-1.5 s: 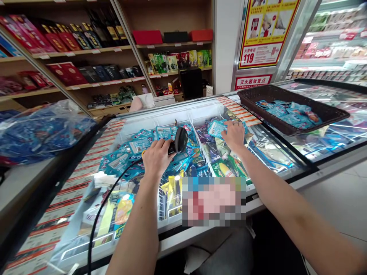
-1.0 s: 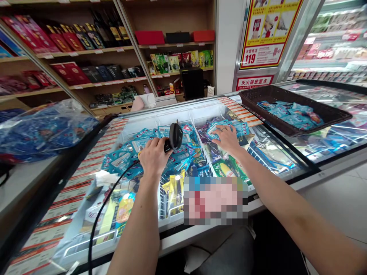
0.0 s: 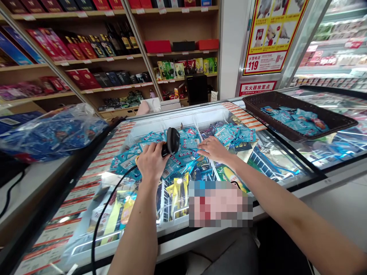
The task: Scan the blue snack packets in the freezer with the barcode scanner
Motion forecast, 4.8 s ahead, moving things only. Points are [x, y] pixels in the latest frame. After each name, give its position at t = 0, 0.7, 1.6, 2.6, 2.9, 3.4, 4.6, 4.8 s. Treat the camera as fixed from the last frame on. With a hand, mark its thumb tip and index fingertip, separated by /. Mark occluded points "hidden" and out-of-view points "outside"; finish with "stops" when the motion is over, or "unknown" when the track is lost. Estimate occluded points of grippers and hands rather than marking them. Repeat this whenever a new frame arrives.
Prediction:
black corded barcode scanner: [170, 142] [177, 145] [185, 150] [192, 153] [192, 154] [186, 150] [175, 145] [172, 144]
blue snack packet: [192, 143] [199, 149] [211, 135] [209, 134] [208, 134] [217, 132] [222, 132] hidden
left hand: [169, 152]/[164, 143] [174, 155]/[172, 147] [180, 159]/[180, 149] [186, 162]/[186, 153] [186, 162]/[186, 153] [181, 159]/[180, 149] [172, 155]/[169, 146] [170, 154]/[166, 145]
right hand: [199, 153]/[198, 150] [204, 149]/[203, 144] [218, 134]/[219, 132] [214, 135]/[216, 133] [214, 135]/[216, 133] [224, 132]/[226, 124] [221, 140]/[219, 134] [208, 146]/[203, 139]

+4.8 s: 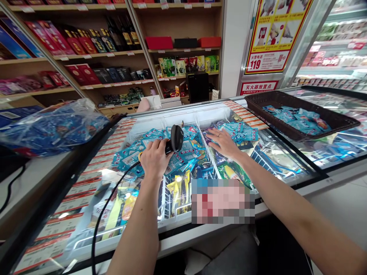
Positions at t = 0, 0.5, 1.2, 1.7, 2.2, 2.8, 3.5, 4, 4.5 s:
black corded barcode scanner: [174, 141] [173, 140] [180, 143] [189, 149] [190, 150] [186, 147] [175, 141] [171, 140] [171, 141]
blue snack packet: hidden [195, 147] [203, 138] [207, 135] [207, 135] [219, 132] [220, 135] hidden hidden
left hand: [172, 150]/[168, 141] [172, 150]/[168, 142] [177, 153]/[175, 144] [184, 158]/[184, 148] [184, 158]/[185, 149] [182, 157]/[182, 146] [172, 151]/[169, 142] [169, 151]/[165, 142] [169, 151]/[165, 142]
right hand: [210, 144]/[206, 136] [203, 151]/[203, 152] [209, 141]/[211, 136] [216, 134]/[215, 130] [215, 134]/[215, 130] [226, 130]/[227, 124] [212, 147]/[212, 143] [216, 142]/[213, 138] [203, 159]/[198, 158]

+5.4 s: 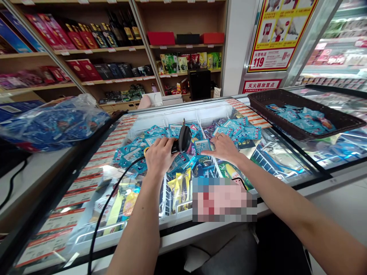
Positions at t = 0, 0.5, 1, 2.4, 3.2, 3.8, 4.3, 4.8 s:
black corded barcode scanner: [182, 141] [185, 143] [194, 148] [184, 142] [174, 138] [159, 137] [159, 137] [162, 137]
blue snack packet: [202, 146] [212, 133] [213, 134] [222, 133] stops
blue snack packet: hidden hidden hidden hidden [176, 160] [176, 160] [174, 161] [193, 150]
left hand: [178, 150]/[175, 141] [181, 153]/[180, 142] [188, 157]/[189, 147] [180, 152]/[179, 142] [171, 148]/[168, 139] [161, 147]/[153, 139] [161, 149]/[154, 139] [164, 147]/[157, 139]
right hand: [203, 153]/[211, 143] [219, 136]/[217, 129] [221, 134]/[216, 127] [230, 131]/[230, 126] [224, 137]/[220, 132] [201, 147]/[198, 145] [173, 164]/[185, 155] [193, 152]/[200, 146]

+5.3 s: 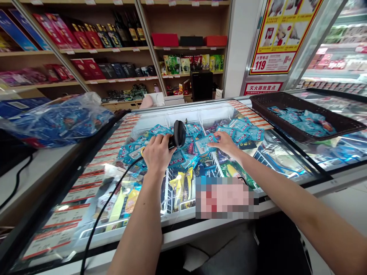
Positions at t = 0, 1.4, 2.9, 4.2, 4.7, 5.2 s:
black corded barcode scanner: [177, 136] [199, 146] [189, 141] [191, 140] [197, 145] [198, 146]
blue snack packet: [205, 144] [216, 133] [232, 126] hidden hidden hidden
blue snack packet: hidden hidden [206, 145] [214, 135] [217, 131] [218, 132]
left hand: [175, 146]/[171, 137] [193, 156]/[193, 145] [185, 149]/[183, 140] [187, 149]/[186, 140] [192, 154]/[193, 143] [193, 154]/[193, 145]
right hand: [208, 145]/[213, 138] [224, 132]/[225, 129] [229, 131]/[238, 124] [221, 133]/[221, 131] [225, 129]/[225, 128] [225, 129]/[225, 127]

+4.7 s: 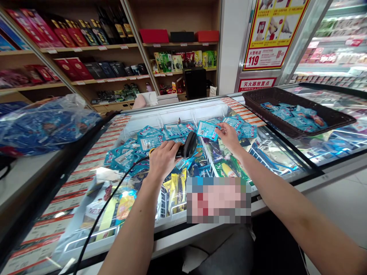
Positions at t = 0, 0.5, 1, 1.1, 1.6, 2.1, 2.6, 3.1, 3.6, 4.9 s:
black corded barcode scanner: [188, 147] [188, 148] [190, 148] [190, 148] [188, 147] [166, 137] [157, 137] [145, 137] [148, 137] [188, 148]
blue snack packet: [208, 131] [209, 132] [208, 132] [208, 132] [210, 128] [227, 124] hidden hidden hidden hidden
blue snack packet: hidden hidden hidden hidden hidden hidden hidden [173, 132] [176, 135] [208, 131]
left hand: [182, 157]/[182, 145] [183, 156]/[183, 146] [185, 157]/[184, 148] [185, 157]/[184, 149] [183, 156]/[183, 146] [165, 149]/[160, 139] [157, 148]/[151, 140] [147, 147]/[139, 140] [150, 147]/[143, 139] [182, 157]/[182, 148]
right hand: [216, 129]/[216, 127] [215, 129]/[216, 127] [215, 130]/[215, 127] [215, 130]/[216, 127] [219, 127]/[219, 123] [226, 127]/[231, 122] [219, 131]/[220, 130] [178, 133]/[183, 126] [177, 143]/[183, 131] [214, 132]/[212, 126]

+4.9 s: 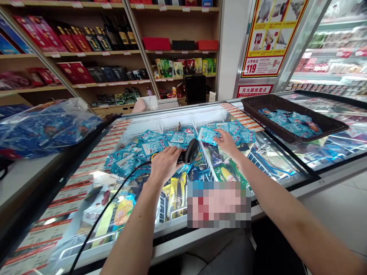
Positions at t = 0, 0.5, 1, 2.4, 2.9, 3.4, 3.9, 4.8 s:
black corded barcode scanner: [189, 152] [190, 153] [185, 150] [159, 142] [167, 143] [178, 146] [188, 154] [189, 153]
blue snack packet: hidden hidden hidden [190, 141] [196, 146] [205, 137] stops
left hand: [183, 161]/[183, 152] [184, 161]/[184, 153] [179, 159]/[178, 149] [160, 152]/[154, 145] [166, 153]/[162, 145] [173, 156]/[171, 146] [182, 162]/[182, 152] [183, 163]/[183, 153]
right hand: [215, 137]/[213, 131] [213, 138]/[211, 131] [219, 133]/[219, 125] [195, 146]/[190, 145] [203, 147]/[202, 144] [210, 142]/[210, 133] [214, 140]/[211, 132] [213, 140]/[211, 132]

